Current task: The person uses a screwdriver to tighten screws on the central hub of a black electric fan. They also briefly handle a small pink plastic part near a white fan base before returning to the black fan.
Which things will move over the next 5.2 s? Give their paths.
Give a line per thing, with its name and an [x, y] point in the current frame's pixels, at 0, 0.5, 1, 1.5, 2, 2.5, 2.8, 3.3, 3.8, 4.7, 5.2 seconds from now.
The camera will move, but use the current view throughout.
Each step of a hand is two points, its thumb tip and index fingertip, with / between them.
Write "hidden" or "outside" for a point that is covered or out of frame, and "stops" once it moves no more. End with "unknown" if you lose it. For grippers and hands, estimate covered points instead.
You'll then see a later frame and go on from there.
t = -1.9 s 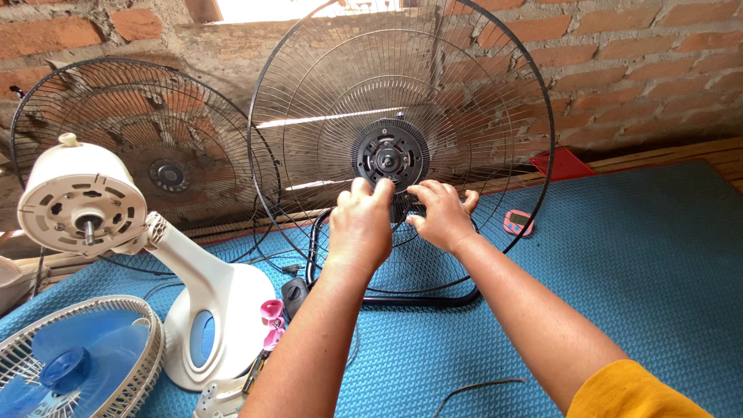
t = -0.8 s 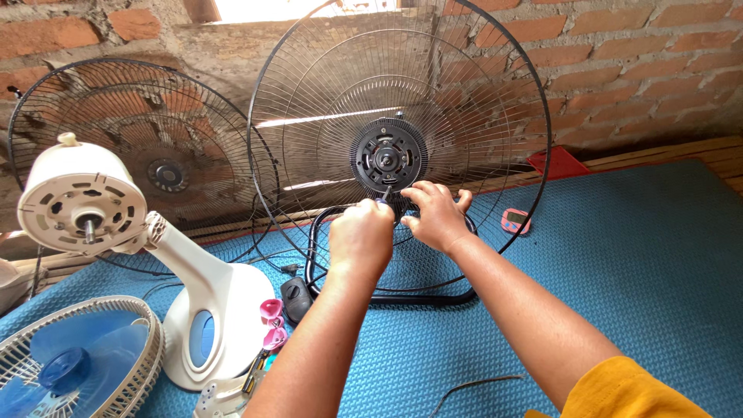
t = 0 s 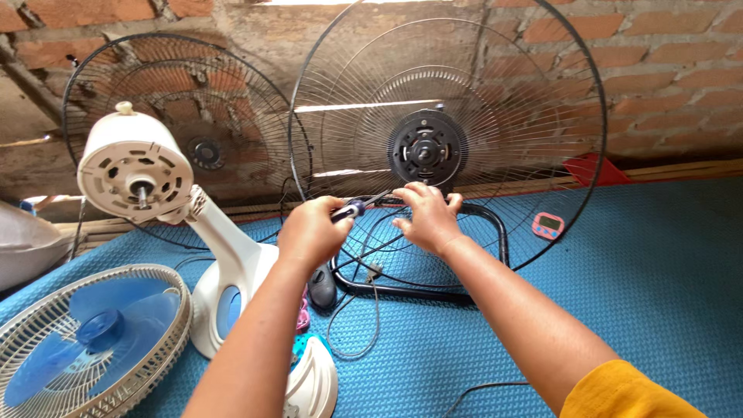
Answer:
screwdriver with blue, white and black handle: [353, 209] [287, 261] [243, 288] [243, 293] [246, 283] hidden hidden hidden hidden hidden hidden
pink bow-shaped plastic screw tray: [303, 313] [303, 313] [303, 313] [303, 313] [292, 286] [309, 295] [308, 285] [304, 265] [319, 266] [319, 262] [310, 268]
left hand: [351, 221]/[341, 204] [283, 272]/[275, 263] [242, 297]/[234, 287] [242, 304]/[236, 294] [253, 292]/[251, 293] [286, 289]/[283, 293] [283, 283]/[278, 287] [278, 269]/[271, 277] [295, 262]/[288, 283] [294, 267]/[291, 283] [286, 256]/[284, 283]
right hand: [394, 225]/[395, 194] [342, 261]/[335, 234] [313, 288]/[308, 274] [316, 293]/[307, 283] [304, 276]/[292, 271] [308, 279]/[293, 281] [308, 267]/[300, 264] [330, 251]/[327, 255] [341, 249]/[336, 250] [342, 245]/[335, 243] [328, 263]/[325, 264]

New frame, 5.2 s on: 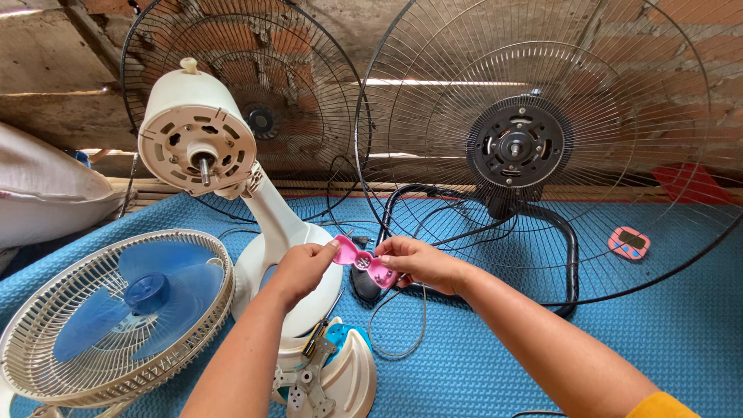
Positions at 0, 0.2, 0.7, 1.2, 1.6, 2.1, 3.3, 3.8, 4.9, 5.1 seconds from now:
screwdriver with blue, white and black handle: hidden hidden [342, 221] [367, 237] [373, 232] [373, 228] [383, 235] hidden [354, 218] [355, 215]
pink bow-shaped plastic screw tray: [363, 261] [374, 269] [410, 240] [413, 242] [406, 248] [410, 250] [412, 247] [417, 251] [389, 247] [385, 245]
left hand: [337, 244]/[331, 272] [352, 248]/[346, 269] [335, 222]/[325, 216] [358, 240]/[347, 231] [368, 238]/[363, 227] [367, 235]/[363, 223] [373, 241]/[377, 232] [379, 243]/[393, 242] [358, 231]/[362, 228] [368, 219]/[359, 238]
right hand: [381, 258]/[375, 257] [372, 263]/[370, 275] [415, 236]/[415, 248] [420, 239]/[419, 249] [411, 244]/[408, 257] [415, 244]/[409, 257] [416, 243]/[413, 252] [422, 246]/[421, 259] [394, 244]/[393, 258] [386, 240]/[385, 251]

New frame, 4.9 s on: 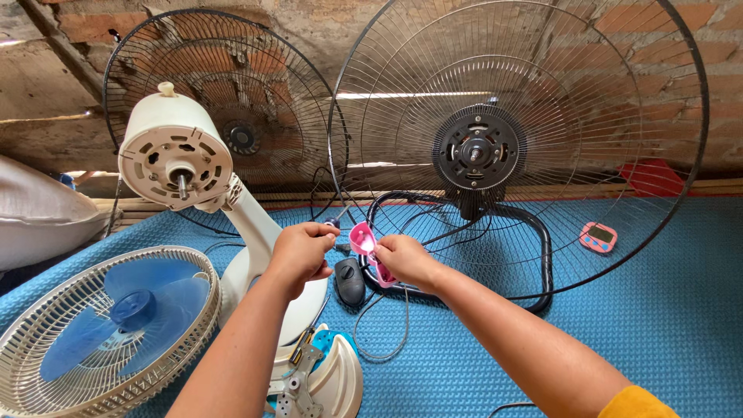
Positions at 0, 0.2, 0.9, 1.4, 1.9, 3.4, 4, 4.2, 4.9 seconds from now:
screwdriver with blue, white and black handle: [332, 225] [332, 222] hidden hidden hidden [287, 245] [278, 263] [279, 259] [303, 189]
pink bow-shaped plastic screw tray: [369, 252] [361, 249] [333, 251] [330, 256] [334, 252] [314, 275] [318, 293] [316, 294] [329, 291]
left hand: [336, 237]/[340, 234] [344, 225]/[336, 244] [327, 234]/[326, 263] [321, 244]/[316, 272] [331, 247]/[325, 263] [293, 260]/[293, 262] [282, 279]/[286, 279] [283, 278]/[286, 277] [313, 223]/[313, 210]
right hand: [373, 249]/[374, 262] [364, 245]/[365, 256] [342, 249]/[346, 258] [342, 245]/[340, 239] [345, 248]/[346, 245] [341, 289]/[349, 287] [348, 308]/[349, 304] [350, 304]/[351, 301] [376, 224]/[375, 221]

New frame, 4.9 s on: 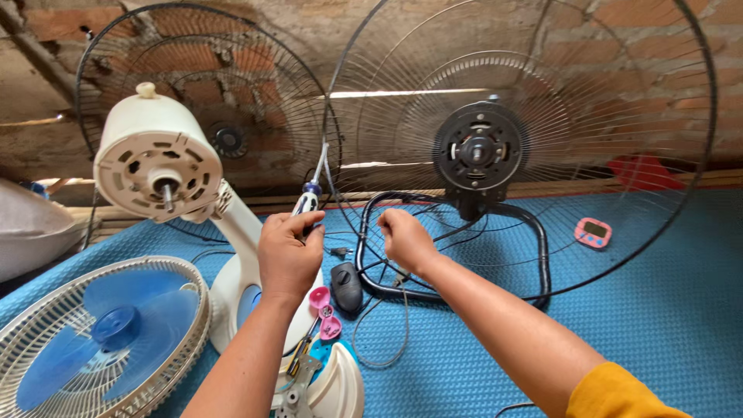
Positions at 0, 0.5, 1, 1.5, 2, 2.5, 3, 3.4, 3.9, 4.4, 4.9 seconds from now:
screwdriver with blue, white and black handle: [310, 193] [427, 191] [419, 194] [412, 192] [392, 195] [385, 196] [390, 188] [399, 164] [420, 183] [426, 180] [412, 182]
small metal screw: hidden hidden hidden [473, 155] hidden hidden hidden hidden [446, 193] [455, 193] hidden
left hand: [321, 228]/[321, 214] [424, 227]/[428, 214] [414, 224]/[418, 214] [407, 223]/[409, 211] [387, 227]/[390, 216] [381, 228]/[384, 218] [386, 220]/[381, 194] [402, 193]/[402, 193] [449, 194]/[443, 199] [455, 192]/[450, 193] [439, 193]/[432, 192]
right hand: [382, 226]/[382, 223] [472, 180]/[465, 178] [515, 167]/[514, 162] [482, 161]/[482, 155] [442, 157]/[435, 159] [450, 157]/[443, 159] [448, 155]/[443, 162] [444, 164]/[441, 164] [449, 192]/[443, 189] [455, 193]/[459, 191] [472, 192]/[485, 167]

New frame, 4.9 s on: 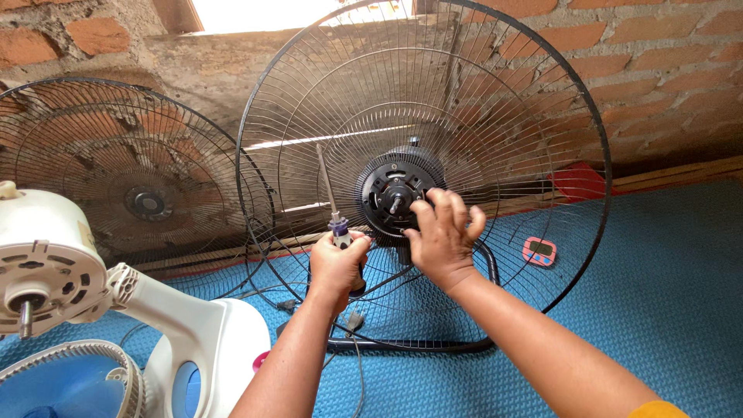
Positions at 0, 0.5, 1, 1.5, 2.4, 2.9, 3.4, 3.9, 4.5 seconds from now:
screwdriver with blue, white and black handle: [339, 229] [339, 220] [340, 203] [356, 199] [366, 202] [365, 198] [365, 196] [361, 196] [347, 191]
left hand: [368, 238]/[363, 237] [366, 228]/[360, 226] [361, 207]/[353, 209] [366, 201]/[356, 198] [368, 206]/[357, 197] [365, 202]/[353, 195] [362, 202]/[354, 192] [363, 199]/[352, 190] [365, 199]/[345, 195]
right hand: [405, 231]/[413, 204] [411, 221]/[406, 189] [371, 217]/[392, 209] [373, 203]/[391, 206] [374, 203]/[387, 204] [374, 203]/[387, 205] stops

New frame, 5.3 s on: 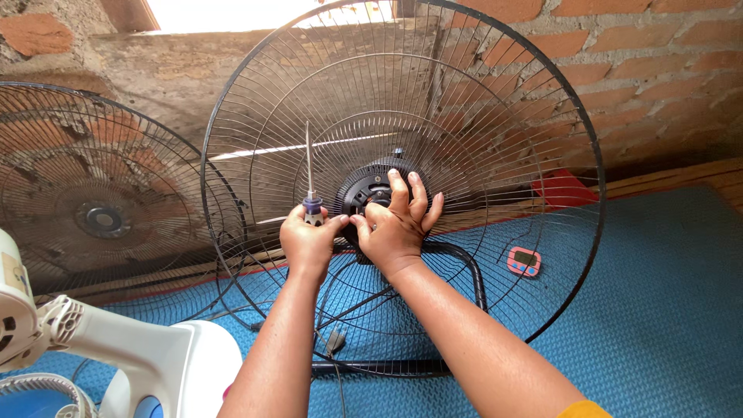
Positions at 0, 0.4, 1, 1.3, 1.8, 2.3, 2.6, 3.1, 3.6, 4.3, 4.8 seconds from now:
screwdriver with blue, white and black handle: [312, 208] [317, 206] [310, 214] [315, 219] [318, 218] [319, 223] [297, 250] [296, 274] [299, 274] [301, 259] [303, 259]
left hand: [347, 215]/[329, 214] [352, 215]/[332, 215] [352, 218]/[321, 231] [351, 221]/[325, 236] [346, 215]/[329, 229] [336, 247]/[310, 231] [301, 267]/[301, 267] [292, 310]/[290, 279] [295, 310]/[295, 274] [288, 268]/[290, 278] [323, 271]/[292, 249]
right hand: [353, 219]/[368, 224] [356, 219]/[370, 227] [355, 216]/[370, 224] [354, 215]/[368, 221] [353, 215]/[371, 225] [352, 215]/[371, 223] [353, 215]/[371, 222] [351, 215]/[372, 222] [352, 216]/[372, 222] [354, 217]/[373, 226] [364, 230]/[367, 224]

